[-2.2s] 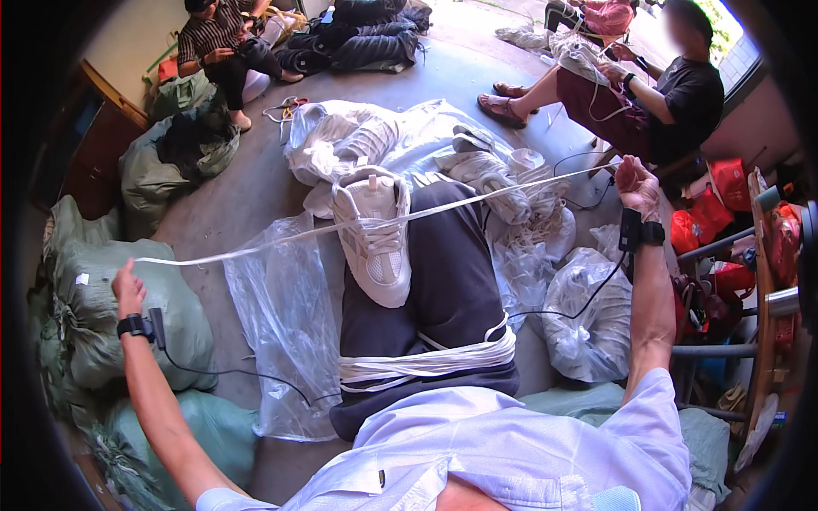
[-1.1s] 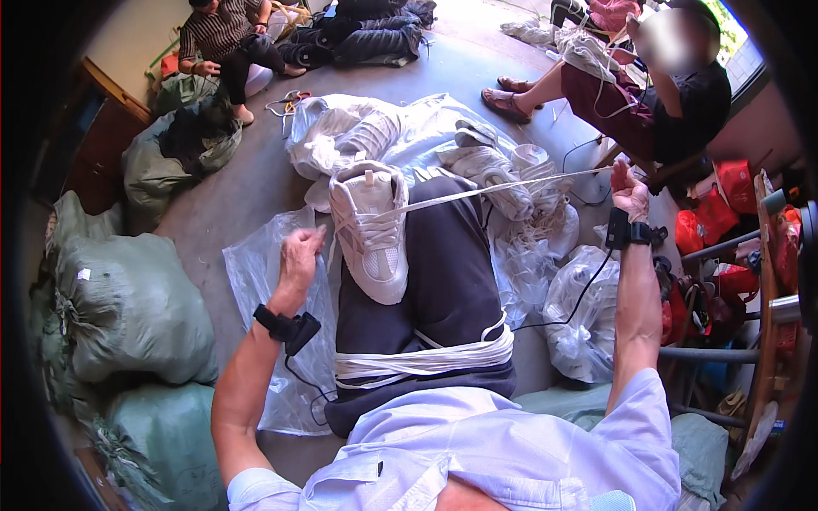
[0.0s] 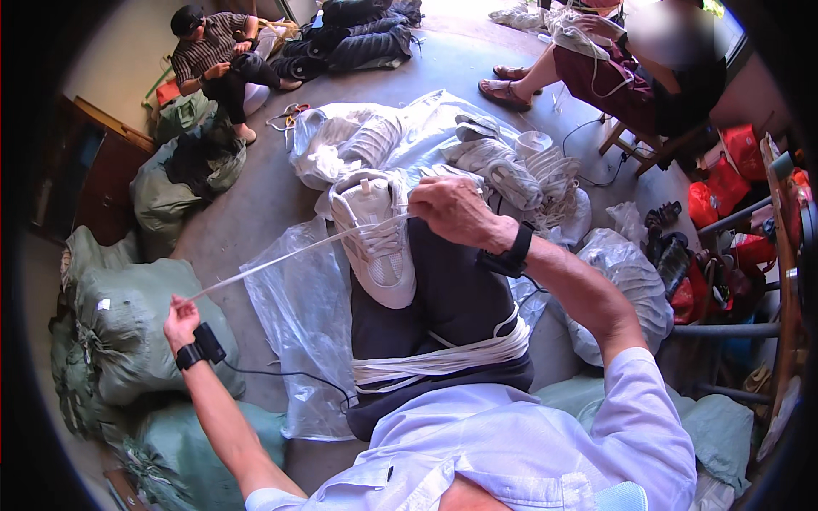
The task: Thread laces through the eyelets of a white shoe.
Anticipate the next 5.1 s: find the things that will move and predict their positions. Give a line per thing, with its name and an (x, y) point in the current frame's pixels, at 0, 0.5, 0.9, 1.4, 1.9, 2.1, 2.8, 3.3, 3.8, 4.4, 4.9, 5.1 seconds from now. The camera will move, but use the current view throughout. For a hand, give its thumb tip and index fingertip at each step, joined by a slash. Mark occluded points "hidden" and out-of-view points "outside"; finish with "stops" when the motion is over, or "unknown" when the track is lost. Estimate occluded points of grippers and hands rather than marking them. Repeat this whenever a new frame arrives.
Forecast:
left hand: (172, 300)/(172, 292) (162, 335)/(163, 328) (169, 317)/(171, 314) (309, 238)/(319, 241) (353, 235)/(355, 245) (354, 229)/(352, 234) (360, 238)/(355, 232) (366, 216)/(364, 216) (357, 186)/(361, 189) (356, 186)/(361, 189) (358, 188)/(363, 187) (364, 188)/(369, 186)
right hand: (420, 203)/(421, 204) (412, 224)/(422, 223) (408, 222)/(417, 219) (408, 226)/(415, 222) (411, 224)/(419, 221) (410, 226)/(416, 219) (404, 226)/(412, 217) (388, 216)/(390, 211) (379, 205)/(376, 203) (390, 224)/(389, 222) (406, 209)/(388, 195) (408, 213)/(405, 213)

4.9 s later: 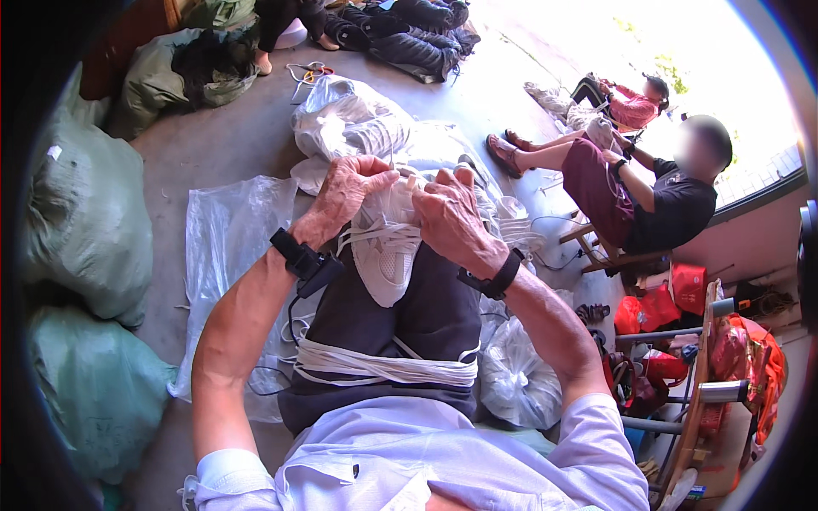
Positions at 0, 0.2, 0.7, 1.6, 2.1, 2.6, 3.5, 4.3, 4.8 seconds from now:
white shoelace: (383, 233) (385, 232) (386, 232) (379, 232) (378, 232) (395, 227) (398, 230) (401, 227) (394, 233)
left hand: (396, 174)/(397, 176) (403, 177)/(404, 178) (401, 175)/(401, 176) (389, 163)/(396, 171) (390, 163)/(393, 170) (386, 167)/(394, 171) (372, 212)/(372, 210) (383, 207)/(383, 204) (393, 207)/(386, 207)
right hand: (425, 216)/(415, 195) (423, 220)/(420, 218) (421, 220)/(421, 216) (407, 218)/(395, 204) (412, 218)/(396, 198) (418, 124)/(412, 132) (415, 193)/(422, 185) (419, 198)/(426, 188) (411, 215)/(417, 195)

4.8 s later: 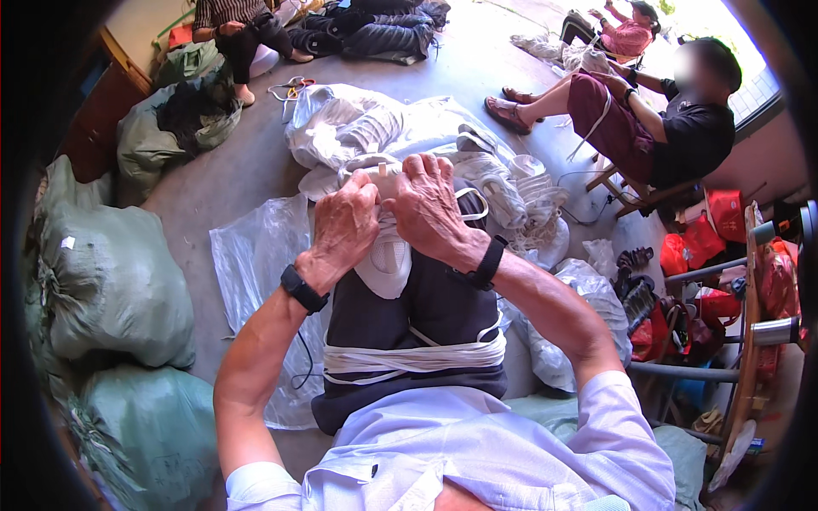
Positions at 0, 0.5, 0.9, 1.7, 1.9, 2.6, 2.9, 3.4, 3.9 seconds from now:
white shoelace: (386, 227) (389, 224) (392, 224) (383, 222) (393, 218) (403, 206) (404, 204) (391, 215) (375, 208)
left hand: (378, 202)/(372, 204) (379, 199)/(370, 201) (378, 198)/(371, 201) (365, 193)/(361, 187) (381, 208)/(378, 197) (367, 210)/(361, 207) (366, 193)/(369, 181) (363, 190)/(359, 186) (179, 188)/(181, 188)
right hand: (399, 205)/(399, 184) (402, 207)/(395, 180) (404, 207)/(399, 182) (402, 198)/(409, 183) (405, 196)/(410, 187) (567, 139)/(572, 140) (582, 153)/(588, 157) (411, 223)/(417, 220) (421, 217)/(434, 214)

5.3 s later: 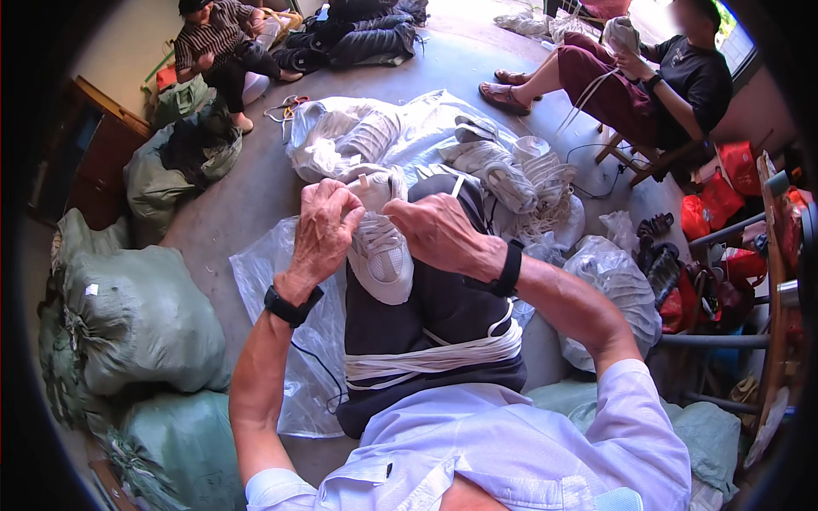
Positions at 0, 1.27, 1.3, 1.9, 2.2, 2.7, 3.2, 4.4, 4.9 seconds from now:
left hand: (359, 212)/(352, 207) (362, 220)/(359, 215) (361, 220)/(358, 216) (302, 215)/(307, 230) (307, 208)/(309, 217) (361, 212)/(357, 191) (358, 218)/(354, 200) (344, 213)/(337, 212) (359, 229)/(354, 225)
right hand: (397, 222)/(398, 217) (392, 217)/(395, 215) (391, 218)/(394, 218) (392, 204)/(405, 207) (388, 204)/(402, 205) (415, 243)/(418, 244) (432, 209)/(435, 208) (439, 219)/(443, 218) (438, 224)/(441, 223)

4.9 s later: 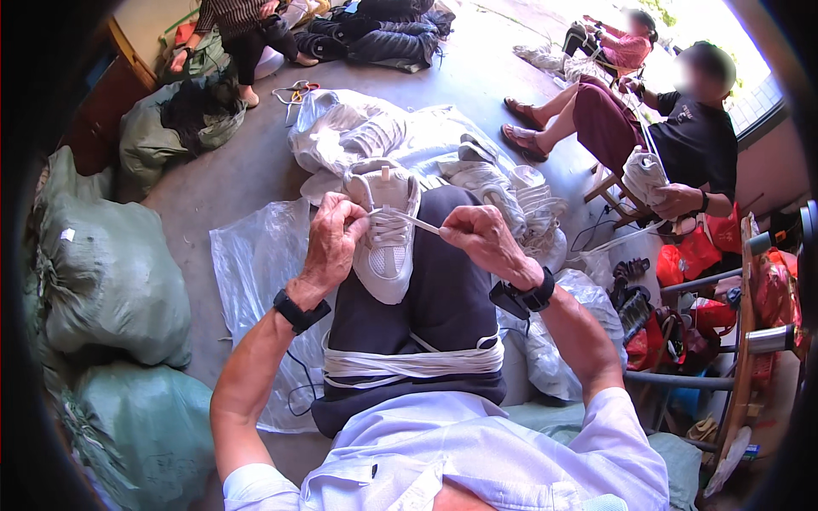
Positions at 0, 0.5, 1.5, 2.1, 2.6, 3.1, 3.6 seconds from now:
left hand: (365, 223)/(361, 219) (364, 202)/(353, 209) (355, 200)/(344, 199) (367, 211)/(360, 206) (360, 204)/(356, 201) (327, 216)/(320, 215) (318, 204)/(327, 210)
right hand: (446, 232)/(447, 232) (451, 213)/(453, 212) (413, 196)/(415, 191) (413, 199)/(409, 186) (436, 194)/(429, 176) (513, 199)/(515, 197) (607, 215)/(614, 220)

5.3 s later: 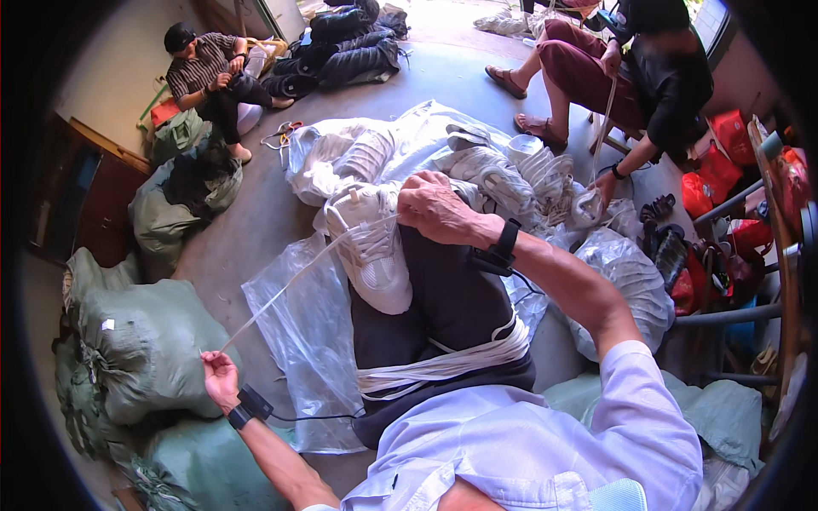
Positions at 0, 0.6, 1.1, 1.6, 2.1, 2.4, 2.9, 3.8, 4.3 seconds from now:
white shoelace: (366, 230) (370, 228) (375, 226) (371, 228) (371, 234) (371, 236) (375, 235) (375, 242) (384, 236)
left hand: (201, 356)/(199, 350) (195, 351)/(195, 345) (196, 343)/(194, 339) (229, 291)/(232, 280) (318, 240)/(323, 242) (330, 239)/(335, 243) (347, 240)/(349, 248) (353, 243)/(349, 240) (369, 205)/(372, 205)
right hand: (405, 212)/(407, 207) (596, 185)/(601, 188) (636, 177)/(633, 181) (506, 163)/(502, 164) (404, 213)/(405, 214) (401, 218)/(403, 217) (404, 213)/(410, 213) (396, 228)/(401, 216) (356, 180)/(361, 180)

